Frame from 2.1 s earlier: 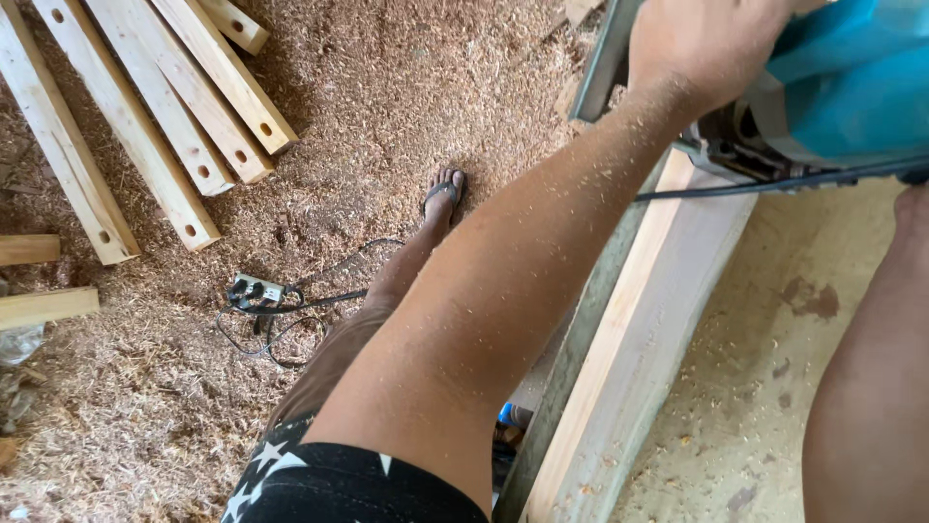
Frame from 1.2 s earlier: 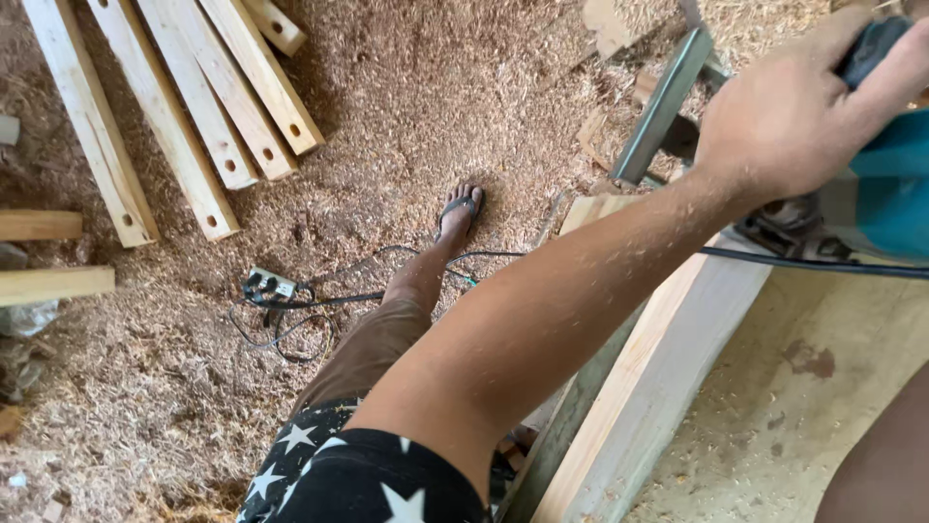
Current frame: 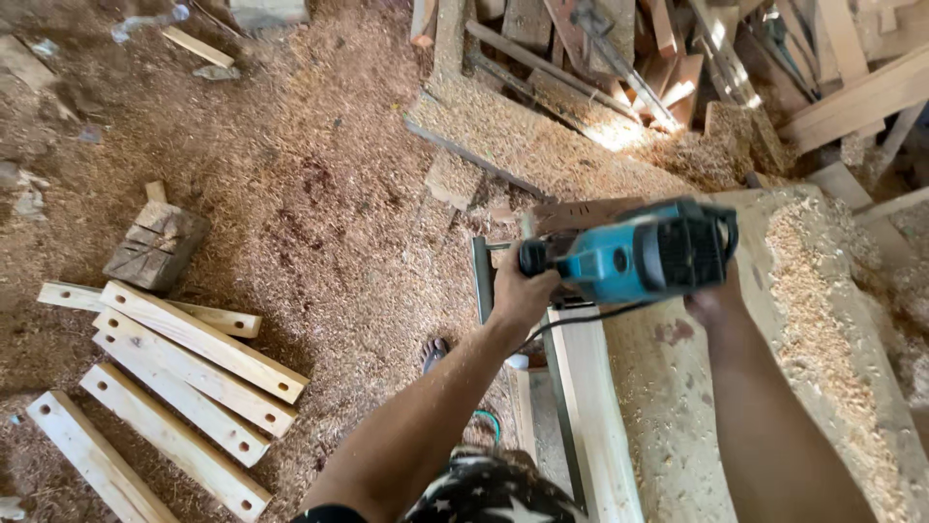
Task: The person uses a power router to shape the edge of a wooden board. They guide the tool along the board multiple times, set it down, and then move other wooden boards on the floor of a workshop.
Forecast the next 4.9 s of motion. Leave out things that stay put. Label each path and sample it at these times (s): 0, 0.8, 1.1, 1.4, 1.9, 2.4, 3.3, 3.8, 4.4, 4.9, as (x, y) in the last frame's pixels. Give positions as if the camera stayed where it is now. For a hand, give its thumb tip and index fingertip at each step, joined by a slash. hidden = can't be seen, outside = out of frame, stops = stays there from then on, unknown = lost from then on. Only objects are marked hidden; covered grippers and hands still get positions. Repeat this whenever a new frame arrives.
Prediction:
teal power router: (624, 261) outside outside outside outside outside stops
pale wooden board with two slots: (592, 400) (592, 400) (592, 400) (592, 400) (592, 400) (592, 400) (605, 364) (518, 487) outside (280, 515)
left hand: (555, 278)/(546, 256) outside outside outside outside outside outside outside outside outside
right hand: (685, 253)/(682, 241) outside outside outside outside outside outside/(658, 472) unknown

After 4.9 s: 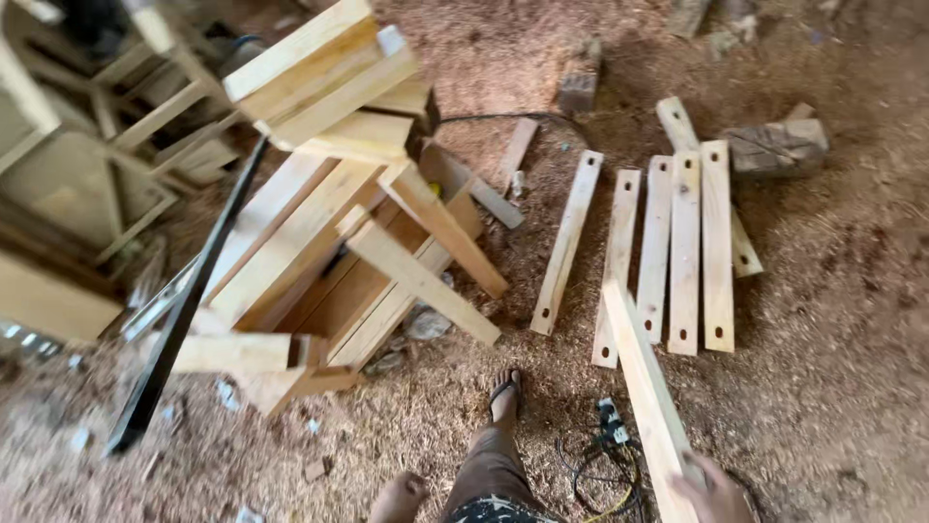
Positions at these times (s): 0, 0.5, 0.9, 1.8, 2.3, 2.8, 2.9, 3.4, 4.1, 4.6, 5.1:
pale wooden board with two slots: (653, 407) (629, 278) stops
tapered yellowish wooden board: (444, 230) (444, 230) (468, 243) (503, 255) (637, 354) outside outside outside outside outside outside
left hand: (433, 468)/(427, 468) (424, 280)/(424, 280) (426, 235)/(398, 223) (497, 275)/(489, 242) (576, 377)/(584, 319) (567, 490)/(573, 459) (568, 486)/(572, 457) (607, 484)/(608, 461) (723, 468)/(713, 451) (706, 457)/(696, 444) (705, 448)/(697, 433)
right hand: (668, 444)/(695, 427) (665, 471)/(667, 488) (686, 492)/(687, 503) (632, 495)/(641, 492) (658, 444)/(603, 437) outside outside outside outside outside outside

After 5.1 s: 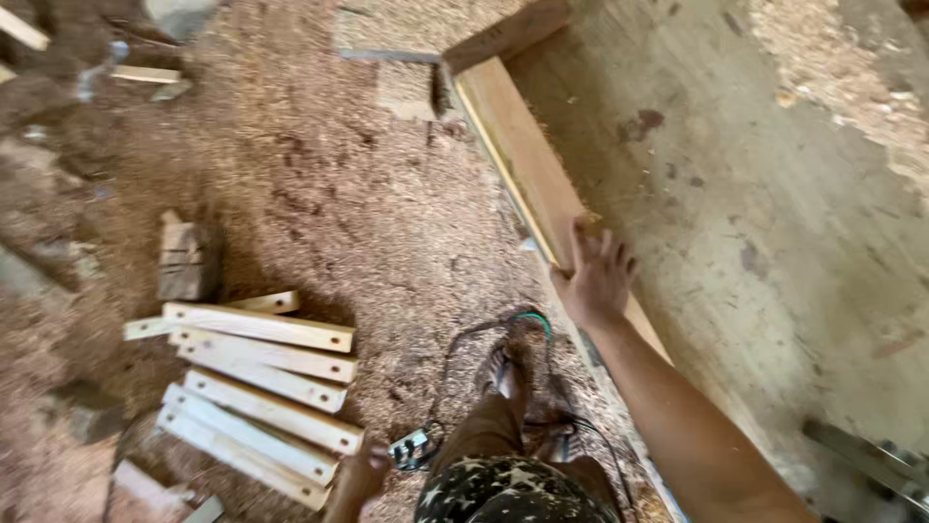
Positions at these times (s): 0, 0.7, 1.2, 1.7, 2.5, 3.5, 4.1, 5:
teal power router: (878, 487) (878, 487) (878, 487) (812, 521) outside (661, 335) (651, 325) (641, 320)
tapered yellowish wooden board: (563, 218) (554, 306) stops
left hand: (392, 451)/(384, 446) (460, 430)/(452, 416) outside/(742, 502) (716, 487)/(738, 488) outside (570, 379)/(570, 368) (545, 363)/(558, 367) (533, 358)/(553, 361)
right hand: (549, 276)/(578, 224) (753, 328)/(771, 309) outside outside/(883, 508) outside/(823, 443) (789, 263)/(741, 307) (748, 266)/(690, 272) (738, 272)/(688, 272)

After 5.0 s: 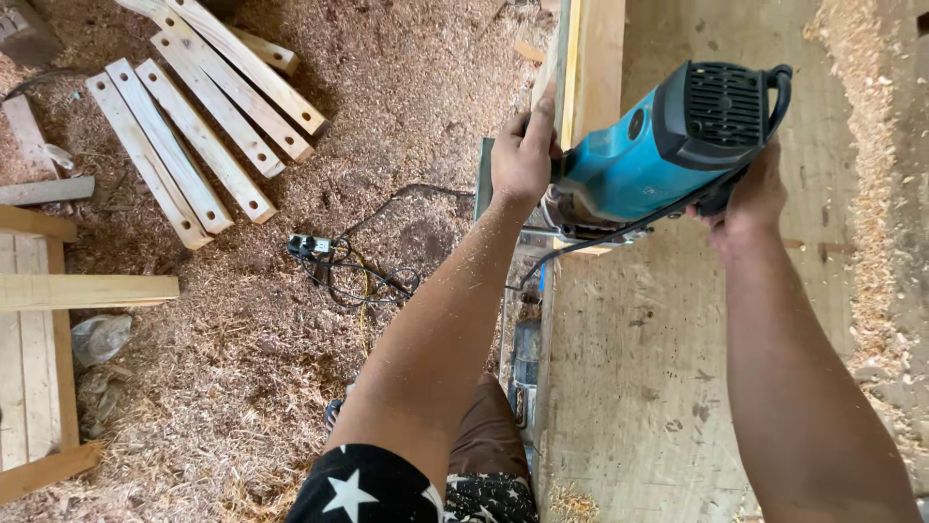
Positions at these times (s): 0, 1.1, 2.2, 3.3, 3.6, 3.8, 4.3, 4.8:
teal power router: (653, 157) (653, 158) (648, 156) (637, 166) (643, 151) (635, 162) (652, 156) (637, 169)
left hand: (548, 99)/(555, 137) (546, 109)/(553, 132) (539, 116)/(552, 132) stops
right hand: (783, 131)/(731, 126) (776, 127)/(721, 143) (764, 139)/(714, 154) (761, 134)/(728, 149) stops

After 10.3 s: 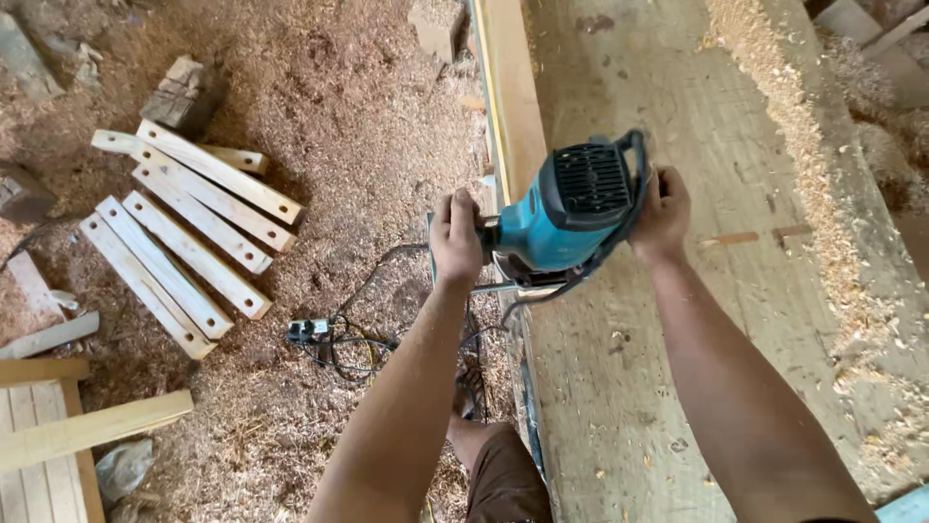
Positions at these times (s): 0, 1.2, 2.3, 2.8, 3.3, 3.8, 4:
teal power router: (562, 215) (562, 204) (572, 194) (563, 212) (559, 208) (562, 206) (574, 194)

